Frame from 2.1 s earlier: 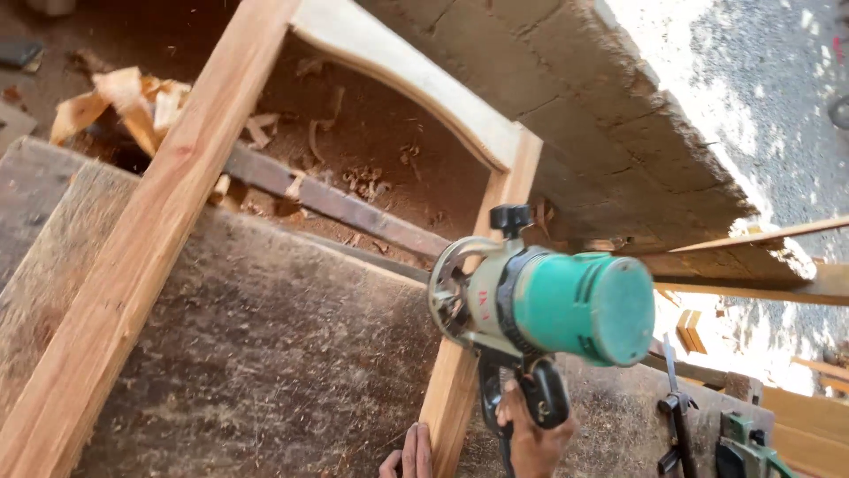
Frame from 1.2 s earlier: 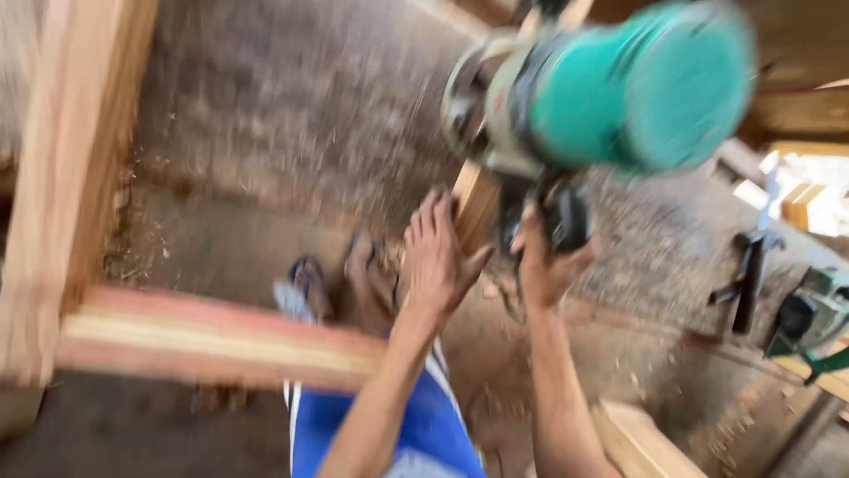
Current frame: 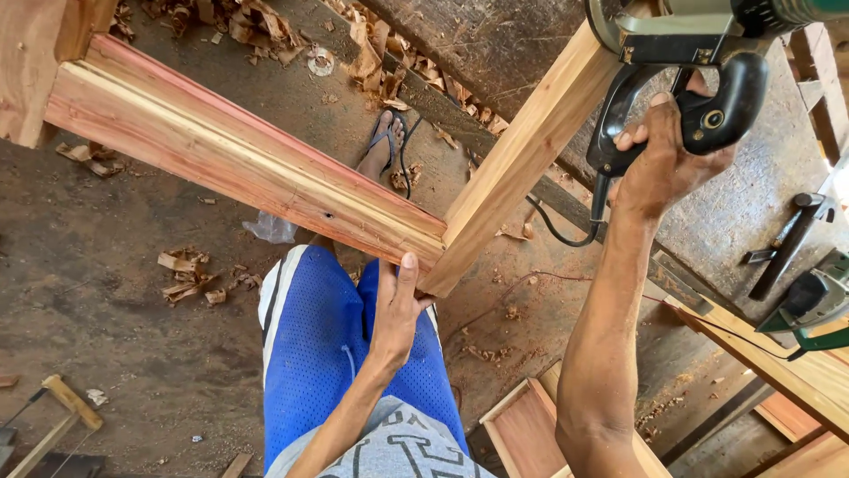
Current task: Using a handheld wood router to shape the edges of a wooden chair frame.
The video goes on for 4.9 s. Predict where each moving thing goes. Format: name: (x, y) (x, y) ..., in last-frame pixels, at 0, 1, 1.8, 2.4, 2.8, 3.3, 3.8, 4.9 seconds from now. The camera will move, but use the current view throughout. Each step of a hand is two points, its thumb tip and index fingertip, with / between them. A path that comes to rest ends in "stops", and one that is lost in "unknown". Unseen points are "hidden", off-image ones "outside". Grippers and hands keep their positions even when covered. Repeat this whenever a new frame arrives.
green handheld wood router: (723, 27) (633, 105) (461, 199) (657, 41) outside outside (586, 109) (468, 226)
left hand: (413, 259)/(408, 241) (403, 255)/(399, 232) (289, 188)/(293, 180) (288, 193)/(289, 177) (293, 198)/(289, 177) (294, 193)/(291, 177) (273, 191)/(294, 171) (291, 230)/(274, 167)
right hand: (658, 104)/(691, 81) (556, 216)/(575, 200) (386, 255)/(391, 255) (553, 136)/(566, 133) (675, 56)/(698, 48) (641, 76)/(667, 65) (472, 202)/(498, 194) (359, 276)/(387, 279)

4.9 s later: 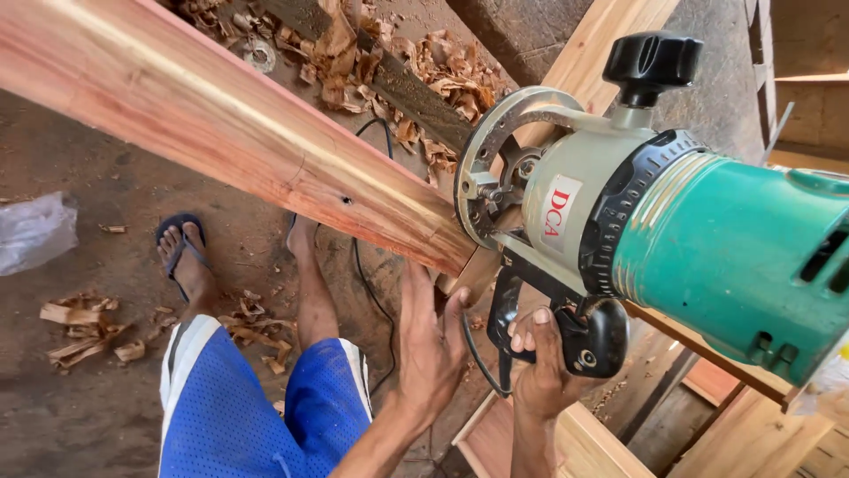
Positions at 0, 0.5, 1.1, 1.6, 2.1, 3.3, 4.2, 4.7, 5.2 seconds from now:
green handheld wood router: (637, 223) (601, 200) (604, 218) (608, 232) (604, 267) (637, 305) (637, 302) (646, 231) (622, 155)
left hand: (462, 293)/(421, 240) (459, 323)/(391, 273) (462, 309)/(433, 264) (462, 304)/(415, 254) (459, 303)/(403, 253) (447, 296)/(391, 250) (444, 293)/(390, 251) (449, 303)/(387, 256) (457, 298)/(395, 254)
right hand: (539, 308)/(566, 302) (555, 300)/(561, 302) (548, 310)/(557, 311) (531, 322)/(546, 323) (514, 344)/(524, 344) (509, 364)/(505, 389) (510, 368)/(502, 394) (531, 323)/(516, 345) (558, 284)/(584, 267)

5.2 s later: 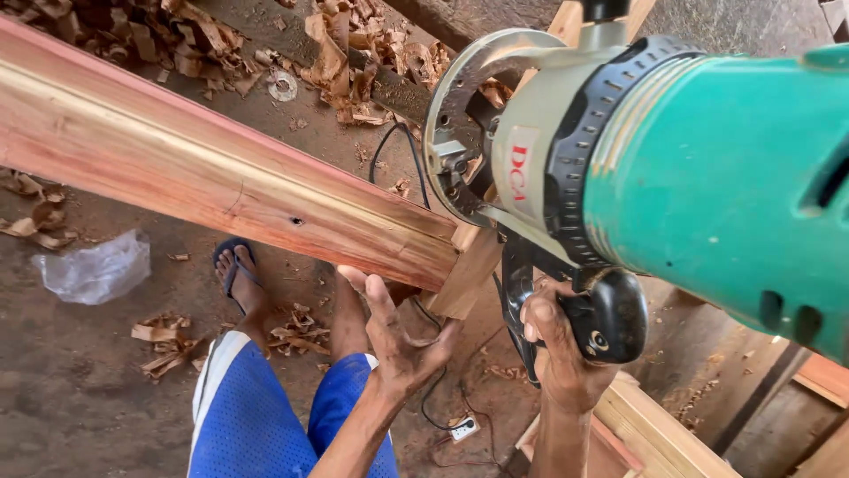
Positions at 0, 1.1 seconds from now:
green handheld wood router: (604, 157) outside
left hand: (456, 317)/(370, 284) (661, 358)/(607, 312)
right hand: (546, 303)/(574, 283) outside

